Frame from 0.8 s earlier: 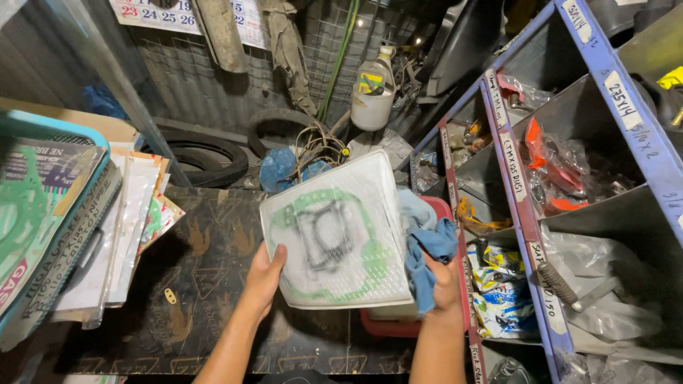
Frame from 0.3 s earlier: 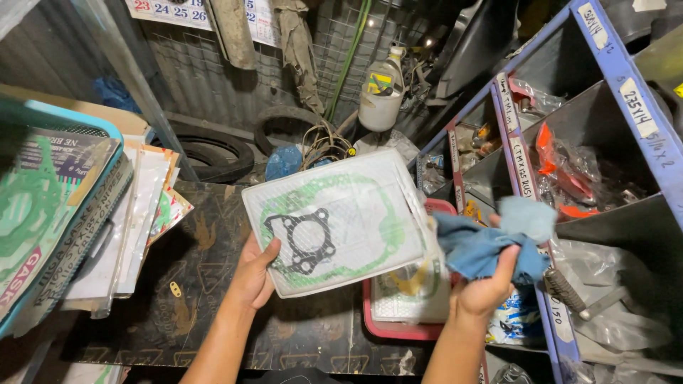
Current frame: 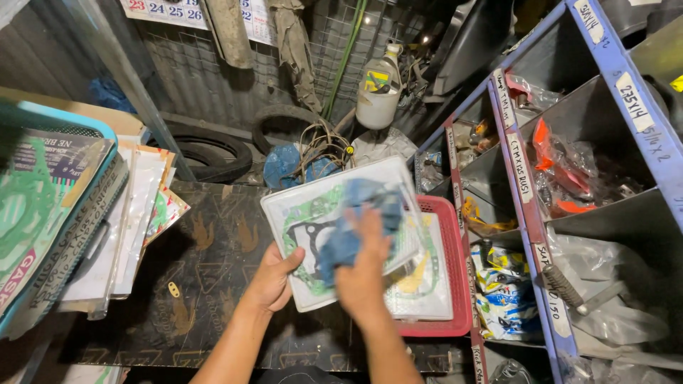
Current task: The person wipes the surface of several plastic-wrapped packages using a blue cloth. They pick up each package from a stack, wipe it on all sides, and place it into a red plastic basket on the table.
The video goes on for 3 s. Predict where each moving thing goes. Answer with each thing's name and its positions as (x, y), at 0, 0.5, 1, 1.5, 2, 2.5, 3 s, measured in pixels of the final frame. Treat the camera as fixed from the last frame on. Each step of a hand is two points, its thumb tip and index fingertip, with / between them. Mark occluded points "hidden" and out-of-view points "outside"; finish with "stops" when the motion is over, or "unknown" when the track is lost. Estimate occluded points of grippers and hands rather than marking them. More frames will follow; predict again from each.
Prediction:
plastic-wrapped green and black gasket package: (341, 231) (342, 245) (361, 252) (324, 254) (305, 243) (264, 206) (263, 200)
blue cloth: (357, 226) (352, 219) (317, 222) (401, 213) (408, 209) (325, 273) (282, 302)
left hand: (302, 254)/(306, 239) (300, 261)/(307, 249) (299, 264)/(306, 253) (271, 264)/(279, 254) (248, 248)/(255, 236) (215, 229)/(215, 212) (215, 226)/(217, 211)
right hand: (338, 249)/(349, 210) (334, 239)/(350, 197) (322, 274)/(306, 206) (402, 218)/(403, 211) (416, 219)/(420, 221) (311, 277)/(353, 226) (300, 273)/(307, 243)

